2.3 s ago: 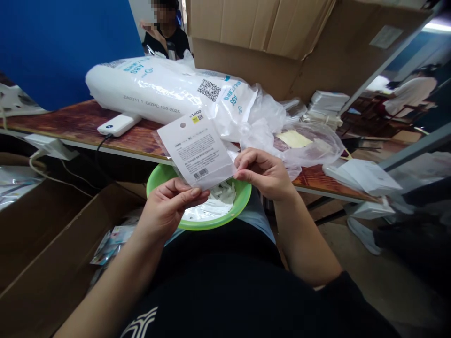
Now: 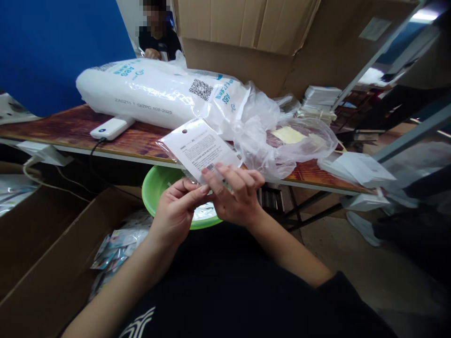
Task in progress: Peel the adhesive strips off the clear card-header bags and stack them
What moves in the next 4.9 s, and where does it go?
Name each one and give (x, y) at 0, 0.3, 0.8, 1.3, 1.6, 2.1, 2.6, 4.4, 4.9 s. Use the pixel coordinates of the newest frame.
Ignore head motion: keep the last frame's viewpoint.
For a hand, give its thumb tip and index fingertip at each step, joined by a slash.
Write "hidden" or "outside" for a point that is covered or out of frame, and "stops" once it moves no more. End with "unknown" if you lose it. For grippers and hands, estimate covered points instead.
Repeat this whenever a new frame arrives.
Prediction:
clear bag with printed header card: (200, 152) (200, 157) (209, 175) (223, 185) (227, 183) (205, 189) (198, 213) hidden hidden
left hand: (207, 190)/(195, 193) (215, 193)/(203, 196) (209, 175)/(200, 163) (213, 161)/(208, 163) (221, 160)/(214, 163) (217, 173)/(218, 175) (202, 206)/(203, 209) (203, 203)/(200, 203) unknown
right hand: (216, 190)/(207, 173) (219, 187)/(210, 171) (217, 188)/(221, 170) (224, 179)/(223, 164) (227, 176)/(228, 160) (236, 195)/(232, 194) unknown

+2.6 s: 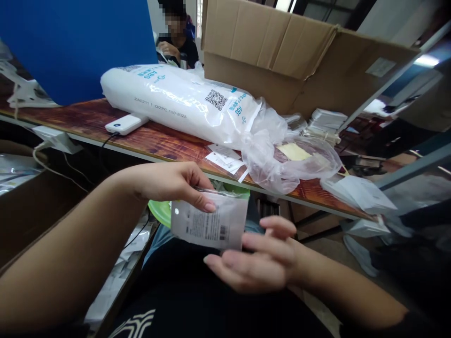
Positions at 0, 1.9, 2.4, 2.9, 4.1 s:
left hand: (214, 212)/(214, 215) (205, 208)/(201, 208) unknown

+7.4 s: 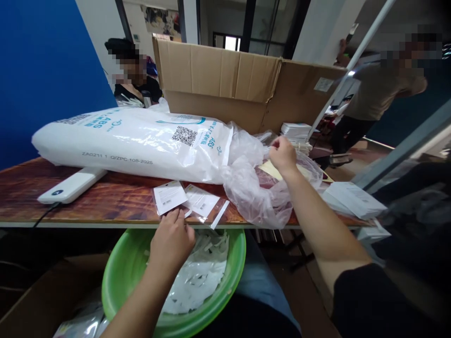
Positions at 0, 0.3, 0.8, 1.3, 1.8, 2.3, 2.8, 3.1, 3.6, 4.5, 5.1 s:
clear bag with printed header card: (171, 198) (171, 197) (170, 198) (171, 201) (171, 201) (171, 201) (171, 201) (170, 202) (170, 200) (168, 200) (159, 202)
pair of small translucent white plastic tubes: hidden hidden hidden (252, 169) (205, 235) (200, 241) (189, 242) (177, 218) (169, 214) (173, 215) hidden
left hand: (186, 225)/(183, 211) (186, 227)/(182, 212) (187, 229)/(183, 212) (196, 221)/(195, 217) (210, 245)/(208, 238) (204, 249)/(204, 258) (199, 245)/(191, 268) (182, 245)/(177, 224) (181, 251)/(176, 226) (183, 252)/(176, 221) (163, 235)/(165, 227)
right hand: (268, 153)/(266, 151) (254, 158)/(256, 156) (253, 164)/(255, 161) (252, 167)/(246, 162) (205, 245)/(198, 231) (220, 255)/(192, 237) (203, 253)/(193, 236) (187, 223)/(181, 215) (172, 219)/(170, 216) (185, 216)/(180, 218) (180, 213)/(176, 196)

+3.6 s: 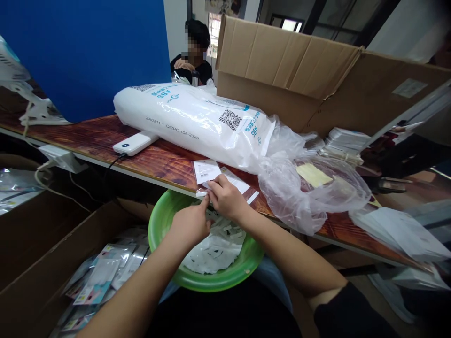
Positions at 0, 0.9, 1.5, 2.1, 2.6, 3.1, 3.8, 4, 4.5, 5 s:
clear bag with printed header card: (207, 174) (207, 173) (199, 173) (198, 171) (196, 169) (195, 169) (208, 194) (232, 230) (270, 271) (261, 251)
left hand: (210, 220)/(208, 198) (211, 221)/(209, 193) (201, 200)/(203, 195) (213, 195)/(203, 173) (202, 186)/(199, 172) (199, 178)/(200, 172) (177, 179)/(196, 182) (227, 233)/(231, 216) (267, 304)/(264, 252) (267, 273)/(256, 238)
right hand: (210, 190)/(207, 187) (219, 191)/(215, 192) (215, 188)/(214, 172) (213, 185)/(201, 169) (205, 178)/(200, 173) (205, 176)/(199, 173) (238, 191)/(236, 196) (260, 223)/(259, 223) (290, 272)/(295, 265) (330, 266)/(306, 245)

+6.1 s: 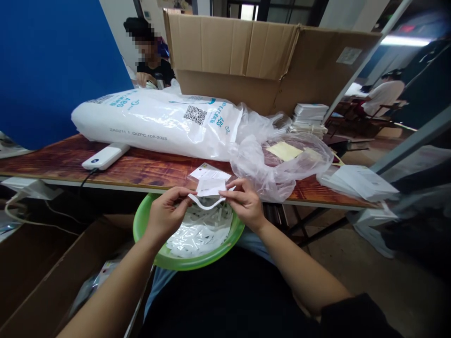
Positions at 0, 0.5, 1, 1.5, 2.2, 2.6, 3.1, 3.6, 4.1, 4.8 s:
clear bag with printed header card: (211, 185) (219, 191) (220, 195) (221, 196) (220, 196) (218, 194) (217, 201) (214, 191) (210, 190) (205, 187)
left hand: (192, 198)/(195, 195) (204, 212)/(206, 206) (211, 213)/(206, 213) (214, 215)/(210, 215) (216, 222)/(215, 221) (216, 222)/(215, 224) (216, 220)/(214, 224) (219, 220)/(216, 223) (215, 222)/(216, 223) (214, 220)/(214, 219)
right hand: (226, 198)/(220, 193) (237, 203)/(235, 199) (239, 203)/(239, 204) (237, 204)/(240, 209) (239, 208)/(244, 210) (240, 205)/(245, 205) (236, 203)/(247, 202) (218, 216)/(216, 215) (214, 220)/(216, 220) (215, 216)/(216, 220)

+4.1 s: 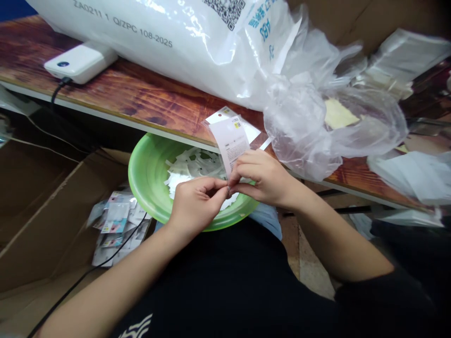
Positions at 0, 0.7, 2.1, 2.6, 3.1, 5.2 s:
clear bag with printed header card: (231, 145) (225, 139) (170, 109) (174, 105) (175, 94) (233, 258)
left hand: (231, 189)/(232, 190) (230, 187)/(229, 185) (185, 167)/(179, 166) (187, 164)/(180, 162) (194, 162)/(185, 160) (244, 263)/(236, 240)
right hand: (231, 187)/(234, 187) (234, 182)/(234, 188) (232, 148)/(237, 136) (233, 133)/(244, 130) (230, 153)/(229, 127) unknown

